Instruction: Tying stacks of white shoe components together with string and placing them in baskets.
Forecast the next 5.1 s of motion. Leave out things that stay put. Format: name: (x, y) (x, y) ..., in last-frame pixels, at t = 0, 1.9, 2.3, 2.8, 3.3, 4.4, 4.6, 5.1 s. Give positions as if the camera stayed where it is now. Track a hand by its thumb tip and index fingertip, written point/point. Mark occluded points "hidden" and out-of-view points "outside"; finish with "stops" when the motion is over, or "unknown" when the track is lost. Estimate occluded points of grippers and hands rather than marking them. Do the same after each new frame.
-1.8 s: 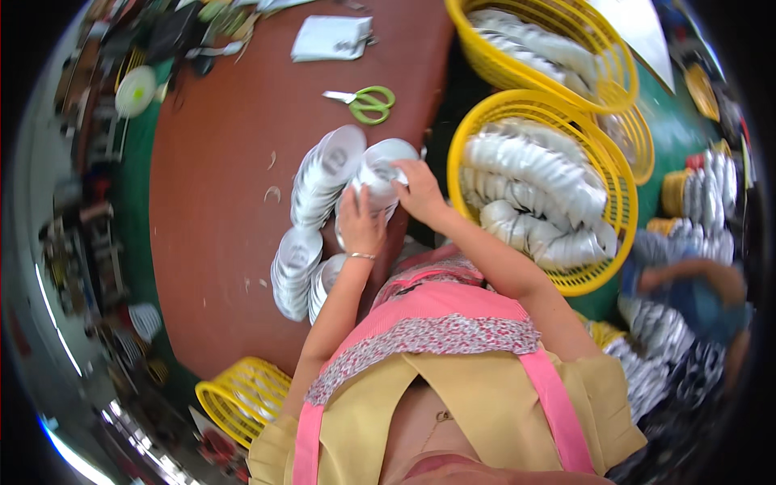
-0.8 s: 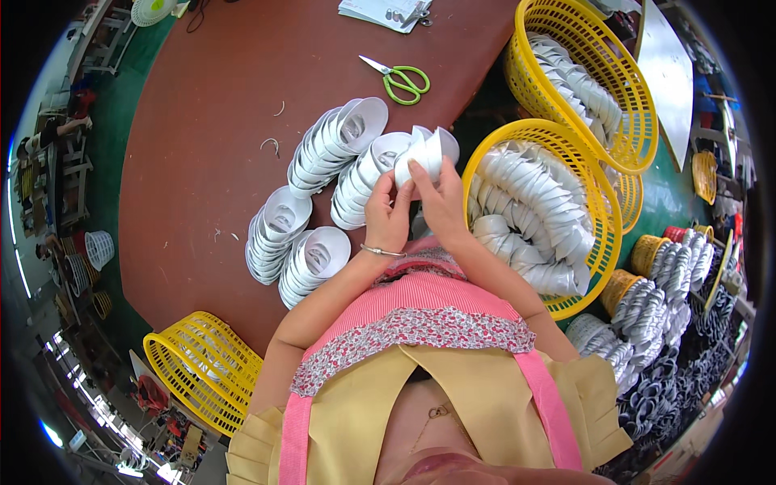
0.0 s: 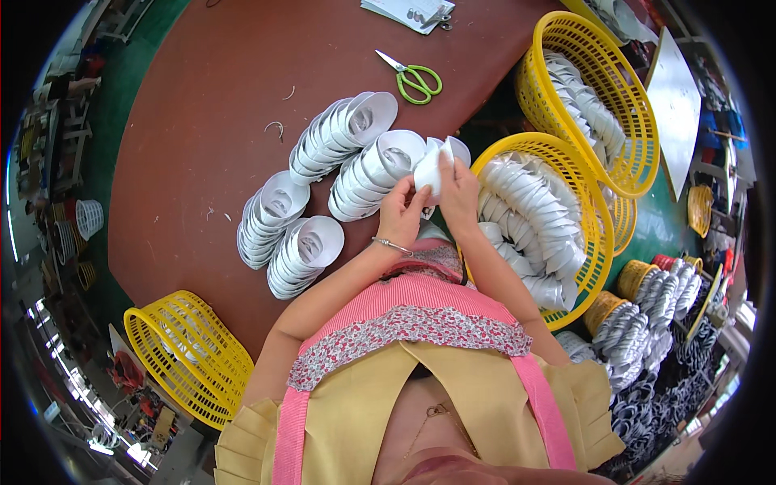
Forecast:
small bunch of white shoe components: (438, 165) (392, 143) (406, 144) (414, 141) (412, 158) (416, 174) (415, 181) (421, 180)
left hand: (424, 189)/(424, 181) (351, 196)/(332, 193) (381, 187)/(378, 162) (393, 171)/(383, 154) (408, 185)/(395, 162) (409, 193)/(401, 176) (414, 204)/(403, 185) (413, 202)/(403, 180)
right hand: (444, 154)/(437, 169) (378, 161)/(380, 154) (402, 172)/(399, 149) (408, 172)/(409, 143) (417, 145)/(411, 151) (424, 168)/(415, 170) (422, 163)/(413, 168) (437, 149)/(440, 140)

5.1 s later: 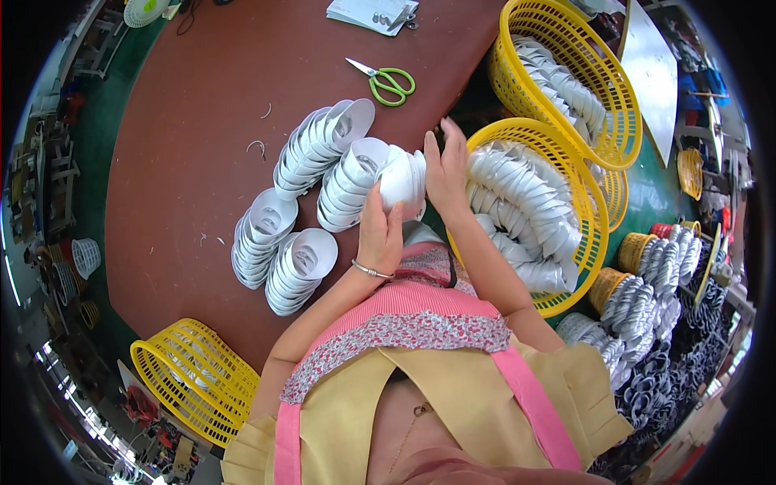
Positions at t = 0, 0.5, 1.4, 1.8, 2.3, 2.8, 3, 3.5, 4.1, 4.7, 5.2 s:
long stack of white shoe components: (348, 186) (348, 186) (348, 186) (357, 177) (360, 175) (360, 175) (360, 175) (360, 175) (360, 175) (366, 182) (362, 183)
small bunch of white shoe components: (403, 181) (421, 173) (412, 135) (375, 147) hidden hidden hidden hidden hidden hidden hidden
white string: (425, 151) (425, 151) (425, 151) (425, 151) (427, 152) (408, 187) (387, 195) (300, 302) (433, 235) (388, 111) (381, 117)
left hand: (397, 204)/(384, 184) (394, 221)/(391, 196) (373, 183)/(357, 162) (359, 211)/(328, 188) (355, 210)/(322, 189) (381, 220)/(397, 224) (350, 216)/(363, 213) (286, 332)/(304, 334) (366, 265)/(375, 251) (322, 207)/(334, 208) (328, 205)/(344, 213)
right hand: (415, 148)/(416, 139) (388, 186)/(369, 157) (391, 159)/(397, 149) (360, 153)/(367, 153) (426, 152)/(432, 142) (397, 228)/(388, 234) (412, 211)/(406, 204) (311, 271)/(293, 280) (485, 123)/(479, 129) (396, 155)/(387, 153) (382, 172)/(370, 168)

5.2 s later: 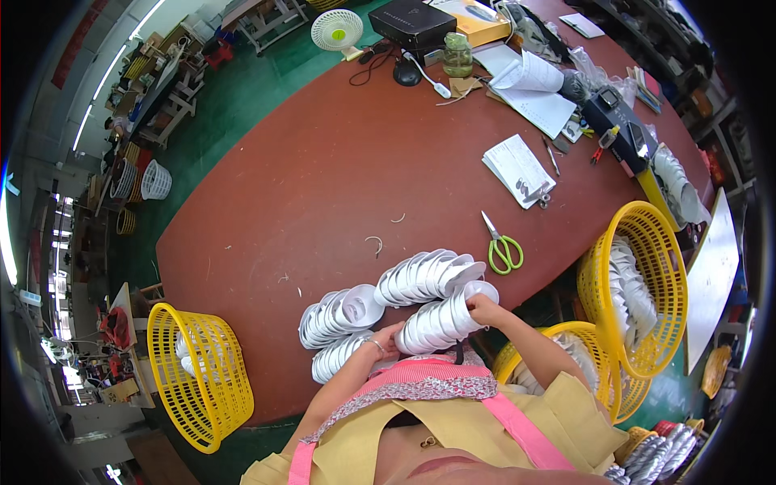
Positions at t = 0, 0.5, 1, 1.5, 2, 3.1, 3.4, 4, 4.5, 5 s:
long stack of white shoe components: (443, 321) (443, 322) (442, 331) (447, 331) (449, 340) (446, 321) (444, 324) (428, 339) stops
white string: (484, 277) (477, 282) (469, 287) (476, 289) (481, 297) (501, 316) (505, 320) (506, 322) (506, 322) (398, 357)
left hand: (405, 321)/(412, 332) (405, 324)/(418, 327) (418, 338)/(428, 339) (425, 341)/(434, 343) (422, 345)/(433, 349) (406, 315)/(426, 315) (401, 319)/(421, 323) (385, 349)/(397, 349) (396, 363)/(389, 353) (387, 383)/(386, 364)
right hand: (460, 317)/(452, 309) (459, 324)/(450, 319) (436, 341)/(425, 336) (429, 359)/(417, 354) (440, 350)/(427, 339) (462, 303)/(455, 301) (449, 324)/(460, 326) (434, 338)/(438, 335) (438, 332)/(451, 322) (398, 352)/(400, 355)

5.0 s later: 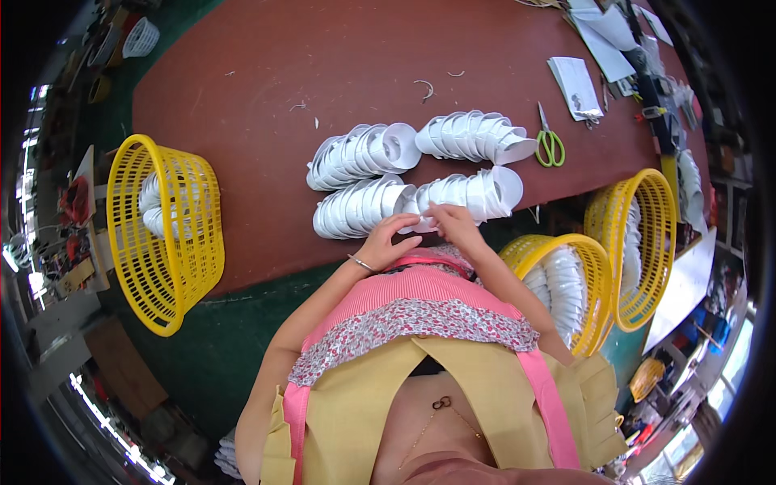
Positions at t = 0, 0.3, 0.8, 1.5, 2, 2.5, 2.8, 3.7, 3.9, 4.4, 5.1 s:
white string: (423, 218) (421, 224) (417, 219) (426, 187) hidden hidden hidden hidden hidden (303, 218) (273, 222)
left hand: (415, 243)/(416, 220) (409, 255)/(415, 232) (399, 250)/(408, 221) (333, 215)/(340, 216) (334, 217)/(351, 213) (346, 224)/(362, 222) (346, 224)/(362, 224) (330, 219)/(349, 217) (333, 221)/(344, 220) (275, 220)/(279, 213) (237, 218)/(246, 217)
right hand: (433, 210)/(431, 214) (420, 220)/(420, 227) (421, 220)/(418, 213) (400, 211)/(395, 205) (393, 210)/(389, 199) (389, 212)/(384, 201) (382, 210)/(377, 198) (397, 223)/(393, 208) (401, 221)/(403, 211) (345, 247)/(324, 219) (340, 243)/(323, 217)

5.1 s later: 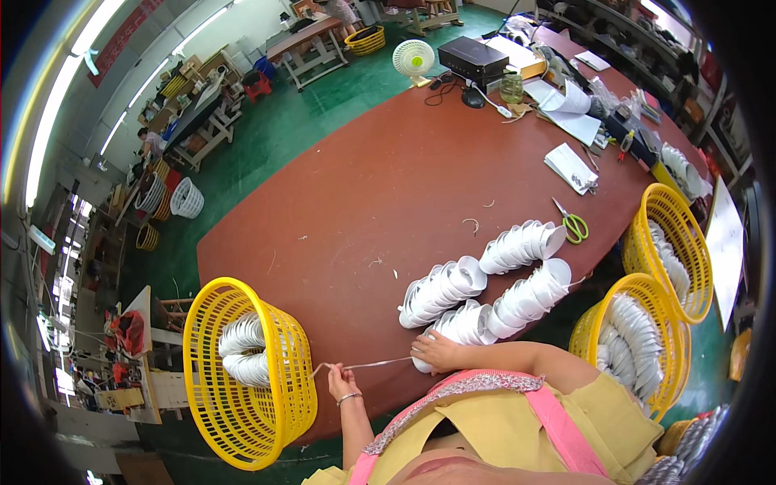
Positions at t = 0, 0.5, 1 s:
white string: (370, 364) (365, 402) (388, 382)
left hand: (329, 367)/(336, 366) (303, 424)/(309, 426) (352, 377)/(364, 386)

